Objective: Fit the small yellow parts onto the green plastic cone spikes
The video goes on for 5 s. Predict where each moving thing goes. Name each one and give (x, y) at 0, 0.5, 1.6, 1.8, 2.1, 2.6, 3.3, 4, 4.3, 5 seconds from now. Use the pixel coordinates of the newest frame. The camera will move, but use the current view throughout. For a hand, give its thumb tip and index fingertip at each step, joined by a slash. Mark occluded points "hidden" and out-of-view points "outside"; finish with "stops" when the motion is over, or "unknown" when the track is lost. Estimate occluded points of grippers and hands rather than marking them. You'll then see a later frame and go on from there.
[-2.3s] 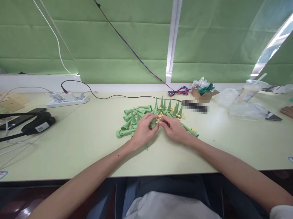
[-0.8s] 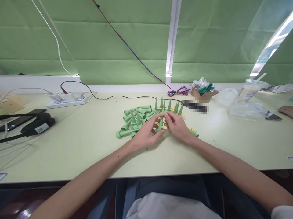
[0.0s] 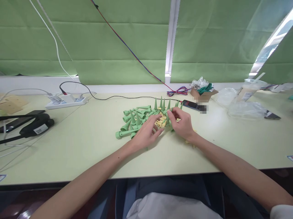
green cone spike with yellow clip: (168, 119) hidden hidden (185, 111) stops
green cone spike: hidden (172, 125) (172, 125) (172, 125) (172, 125) (171, 126) (171, 126) (166, 124) (164, 124) (159, 124)
left hand: (163, 129)/(163, 118) (162, 128)/(163, 122) (162, 128)/(163, 124) (162, 128)/(163, 125) (162, 128)/(162, 126) (160, 128)/(162, 127) (161, 129)/(162, 131) (161, 126)/(161, 128) (161, 126)/(160, 120) (161, 127)/(160, 120)
right hand: (169, 112)/(172, 118) (186, 99)/(187, 106) (185, 104)/(186, 107) (184, 104)/(187, 108) (189, 97)/(190, 100) (168, 118)/(172, 121) (169, 118)/(170, 122) (164, 117)/(165, 119) (163, 118)/(163, 120) (162, 118)/(161, 121)

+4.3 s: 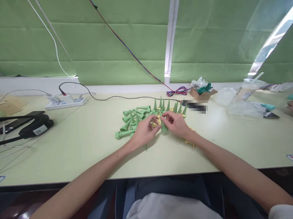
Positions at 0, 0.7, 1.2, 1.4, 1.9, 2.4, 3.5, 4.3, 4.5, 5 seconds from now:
green cone spike: (163, 124) (159, 124) (158, 124) (157, 124) (157, 122) (157, 122) (156, 124) (156, 124) (156, 124) (156, 126)
left hand: (161, 126)/(159, 121) (161, 127)/(160, 121) (159, 129)/(157, 129) (159, 128)/(156, 129) (159, 126)/(154, 128) (158, 126)/(155, 128) (159, 122)/(156, 123) (159, 126)/(156, 125) (160, 123)/(156, 122) (153, 121)/(157, 120)
right hand: (162, 118)/(163, 120) (162, 118)/(161, 121) (168, 112)/(169, 116) (168, 114)/(167, 116) (164, 121)/(161, 121) (162, 125)/(160, 128) (163, 126)/(163, 127) (164, 121)/(162, 123) (164, 118)/(162, 119) (161, 119)/(161, 119)

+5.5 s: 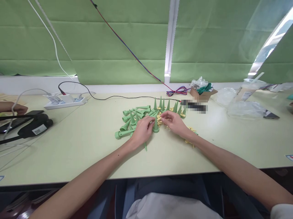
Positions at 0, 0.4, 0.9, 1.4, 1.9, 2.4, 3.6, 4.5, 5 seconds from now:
left hand: (153, 122)/(157, 124) (153, 122)/(157, 124) (150, 117)/(155, 117) (152, 111)/(155, 112) (153, 107)/(157, 114) (160, 122)/(157, 121) (158, 118)/(153, 123) (156, 115)/(152, 121) (157, 118)/(153, 121)
right hand: (161, 119)/(161, 118) (160, 120)/(160, 119) (163, 117)/(163, 119) (163, 118)/(163, 119) (163, 118)/(161, 118) (162, 118)/(160, 118) (160, 119)/(159, 120) (158, 123)/(158, 125) (159, 122)/(160, 126)

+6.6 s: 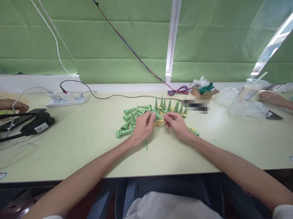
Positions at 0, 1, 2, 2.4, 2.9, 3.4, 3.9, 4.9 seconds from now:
green cone spike: (158, 117) (161, 123) (162, 117) (161, 116) (162, 116) (160, 119) (160, 116) (160, 116)
left hand: (156, 113)/(153, 123) (161, 119)/(158, 124) (160, 121)/(157, 124) (160, 121)/(157, 122) (156, 113)/(157, 124) (158, 115)/(156, 128) (161, 118)/(159, 123) (161, 122)/(160, 119)

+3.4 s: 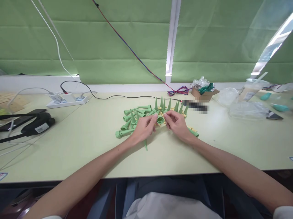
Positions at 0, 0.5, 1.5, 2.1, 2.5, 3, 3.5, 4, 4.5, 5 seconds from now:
left hand: (158, 115)/(155, 128) (161, 118)/(159, 123) (160, 122)/(159, 119) (160, 123)/(159, 119) (159, 124)/(163, 122) (158, 123)/(163, 122) (158, 121)/(160, 116) (159, 117)/(155, 128) (161, 119)/(157, 124) (162, 122)/(158, 123)
right hand: (164, 115)/(165, 120) (164, 114)/(166, 120) (163, 114)/(166, 120) (163, 115)/(166, 121) (161, 117)/(164, 123) (163, 116)/(169, 124) stops

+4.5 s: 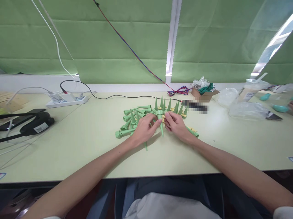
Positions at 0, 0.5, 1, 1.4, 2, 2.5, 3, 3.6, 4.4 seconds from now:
green cone spike: (161, 122) (161, 122) (161, 119) (161, 116) (161, 114) (159, 117) stops
left hand: (161, 120)/(157, 124) (162, 122)/(158, 123) (162, 122)/(156, 125) (160, 121)/(157, 124) (156, 113)/(157, 127) (156, 113)/(157, 129) (157, 114)/(155, 129) (161, 119)/(159, 121) (162, 122)/(159, 119)

